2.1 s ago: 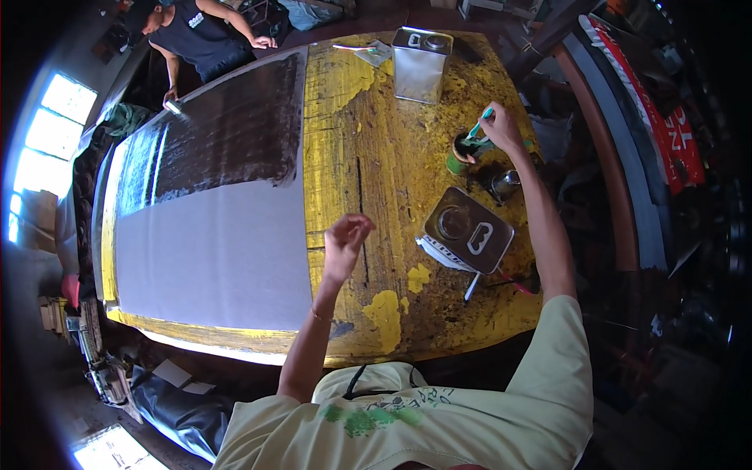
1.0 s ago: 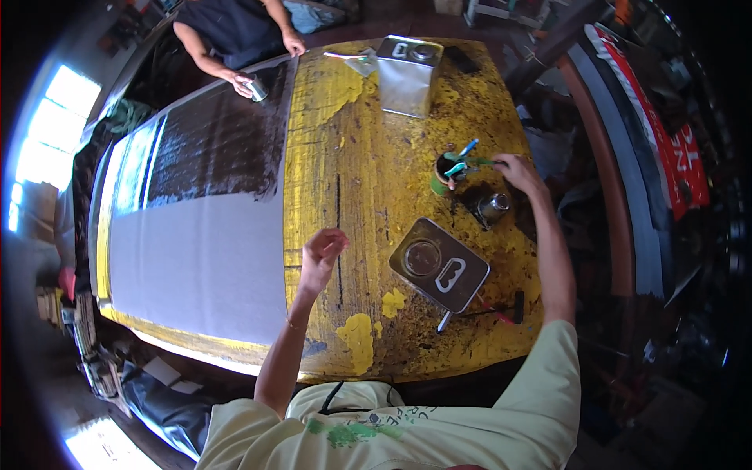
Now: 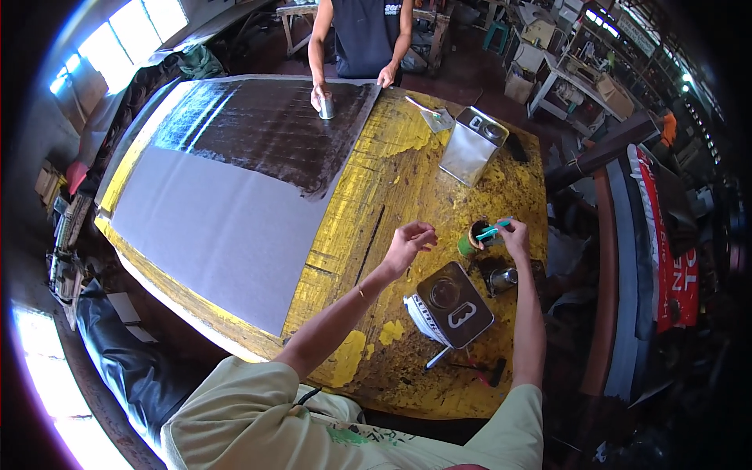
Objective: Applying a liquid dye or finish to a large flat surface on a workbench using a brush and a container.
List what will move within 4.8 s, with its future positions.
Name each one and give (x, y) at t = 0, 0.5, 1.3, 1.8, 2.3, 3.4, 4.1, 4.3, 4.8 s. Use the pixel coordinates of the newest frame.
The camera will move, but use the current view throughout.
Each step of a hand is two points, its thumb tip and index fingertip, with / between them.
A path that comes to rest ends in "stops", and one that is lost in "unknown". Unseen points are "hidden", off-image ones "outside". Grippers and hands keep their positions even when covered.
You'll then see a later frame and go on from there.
green toothbrush: (493, 229) (525, 222) (533, 226) (508, 242) stops
left hand: (433, 231)/(434, 232) (443, 194)/(454, 196) (444, 191)/(454, 196) (437, 203)/(427, 221) (416, 210)/(416, 236) (297, 369)/(305, 323) (283, 357)/(290, 321) (289, 360)/(296, 326) (285, 339)/(286, 320)
right hand: (498, 226)/(500, 223) (550, 222)/(546, 223) (545, 227)/(546, 226) (509, 244)/(516, 235) (490, 272)/(504, 251) (314, 328)/(315, 300) (282, 359)/(284, 359) (294, 359)/(297, 361) (306, 353)/(307, 361)

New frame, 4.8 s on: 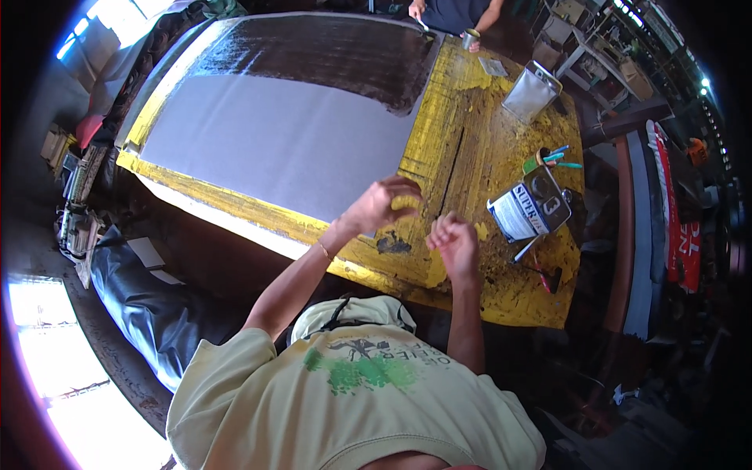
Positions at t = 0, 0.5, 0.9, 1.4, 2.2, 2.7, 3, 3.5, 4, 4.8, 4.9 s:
left hand: (418, 216)/(419, 197) (410, 206)/(412, 174) (367, 217)/(353, 167) (255, 217)/(256, 178) (222, 230)/(228, 219) (226, 231)/(235, 225) (205, 219)/(215, 211) (141, 189)/(140, 184) (129, 167)/(128, 166) (109, 155)/(109, 155) (110, 160)/(110, 161)
right hand: (445, 225)/(447, 233) (417, 180)/(386, 166) (367, 154)/(351, 138) (231, 164)/(230, 143) (252, 140)/(260, 141) (230, 196)/(230, 194) (214, 186)/(221, 189) (150, 171)/(150, 173) (131, 171)/(130, 165) (105, 153)/(105, 151) (107, 155)/(108, 157)

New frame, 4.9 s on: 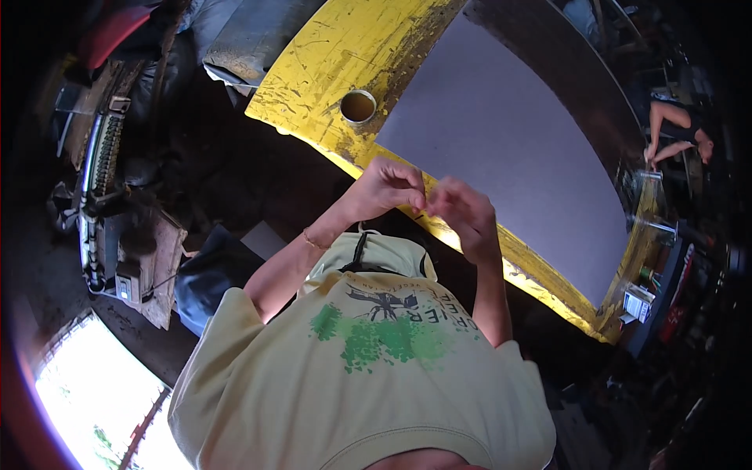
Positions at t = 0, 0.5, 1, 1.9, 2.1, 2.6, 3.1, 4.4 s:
small metal tin can: (358, 108) (358, 108) (354, 107) (449, 100) (482, 87) (508, 58) (512, 52) (480, 23)
left hand: (422, 206)/(414, 205) (337, 147)/(328, 120) (359, 129)/(356, 101) (422, 124)/(427, 82) (403, 70)/(394, 45) (377, 33)/(363, 15) (377, 33)/(362, 18) (375, 23)/(362, 17)
right hand: (443, 208)/(444, 212) (435, 233)/(437, 235) (352, 147)/(345, 150) (463, 113)/(435, 96) (492, 100)/(467, 85) (514, 69)/(495, 58) (518, 62)/(500, 52) (531, 19)/(547, 13)

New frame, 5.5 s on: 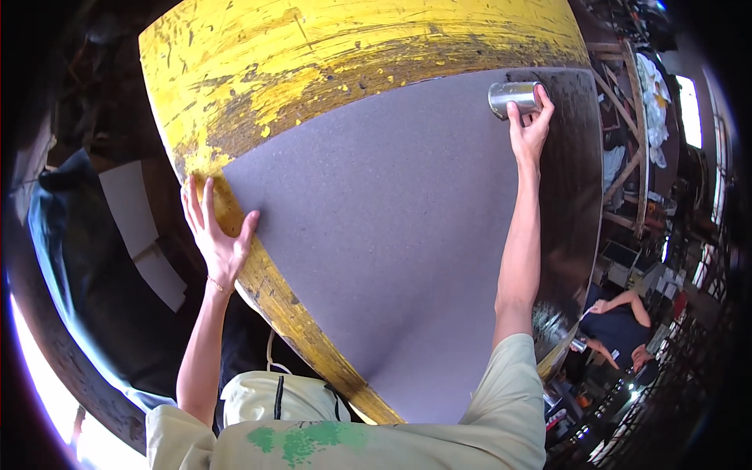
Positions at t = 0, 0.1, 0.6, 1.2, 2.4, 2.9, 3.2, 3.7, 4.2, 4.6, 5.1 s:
small metal tin can: (515, 99) (512, 99) (485, 105) (405, 131) (373, 145) (510, 97) (522, 101) (516, 122) (394, 165) (273, 234) (422, 171)
left hand: (251, 214)/(207, 180) (259, 216)/(209, 180) (266, 216)/(211, 179) (277, 220)/(224, 174) (272, 236)/(233, 184) (267, 238)/(228, 185) (264, 237)/(225, 186) (265, 235)/(225, 184) (275, 234)/(236, 181) unknown
right hand: (506, 103)/(536, 86) (508, 102)/(536, 87) (480, 110)/(512, 93) (402, 137)/(443, 112) (369, 159)/(388, 127) (501, 96)/(531, 83) (513, 102)/(542, 91) (506, 124)/(535, 110) (386, 173)/(418, 146) (276, 241)/(277, 221) (408, 175)/(441, 154)

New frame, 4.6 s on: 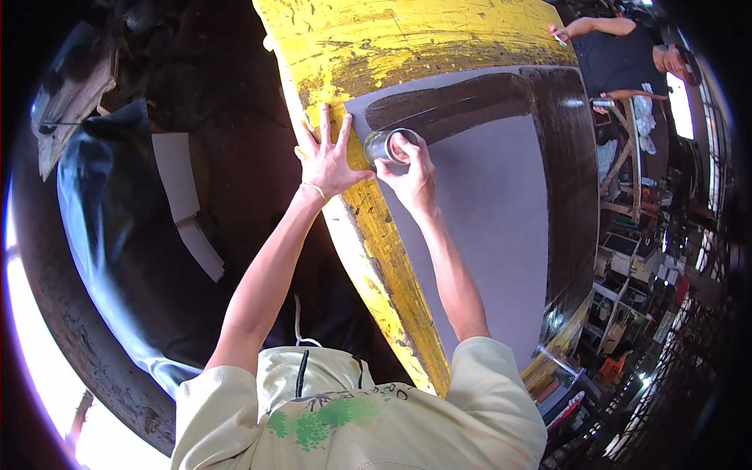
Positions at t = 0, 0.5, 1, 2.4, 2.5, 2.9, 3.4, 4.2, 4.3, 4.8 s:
small metal tin can: (391, 147) (476, 122) (531, 112) (551, 204) (552, 212) (554, 248) (552, 277) (549, 308) (550, 305) (547, 331)
right hand: (380, 163)/(398, 136) (467, 129)/(490, 112) (524, 110)/(545, 106) (540, 201)/(560, 201) (541, 209)/(560, 210) (545, 243)/(562, 245) (544, 272)/(559, 274) (541, 304)/(554, 307) (542, 301)/(555, 305) (540, 327)/(553, 331)

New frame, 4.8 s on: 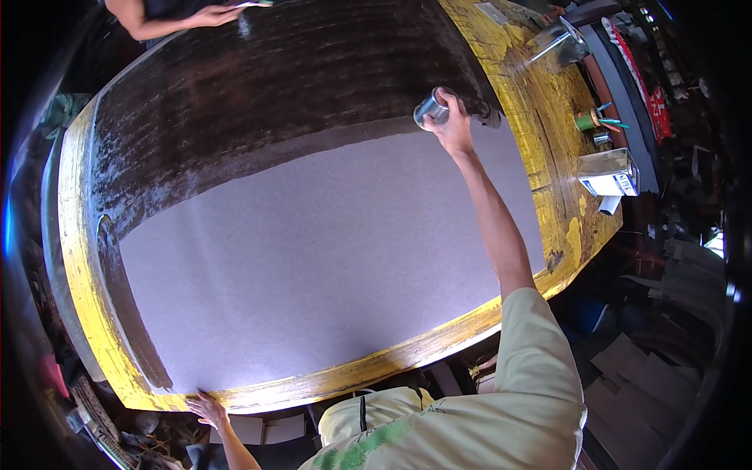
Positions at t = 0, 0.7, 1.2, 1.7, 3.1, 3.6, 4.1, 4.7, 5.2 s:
small metal tin can: (432, 109) (494, 109) (496, 107) (480, 106) (491, 109) (515, 173) (538, 259) (516, 176) (480, 95)
left hand: (198, 390)/(185, 398) (193, 393)/(183, 401) (200, 385)/(186, 390) (327, 407)/(312, 408) (499, 297)/(479, 327) (497, 295)/(475, 325) (497, 291)/(475, 322) (499, 296)/(478, 325) (500, 297)/(479, 326)
right hand: (426, 116)/(441, 90) (485, 111)/(503, 94) (498, 115)/(511, 92) (523, 71)/(526, 53) (486, 113)/(481, 87) (512, 176)/(509, 151) (536, 261)/(536, 255) (511, 178)/(511, 159) (475, 98)/(472, 71)

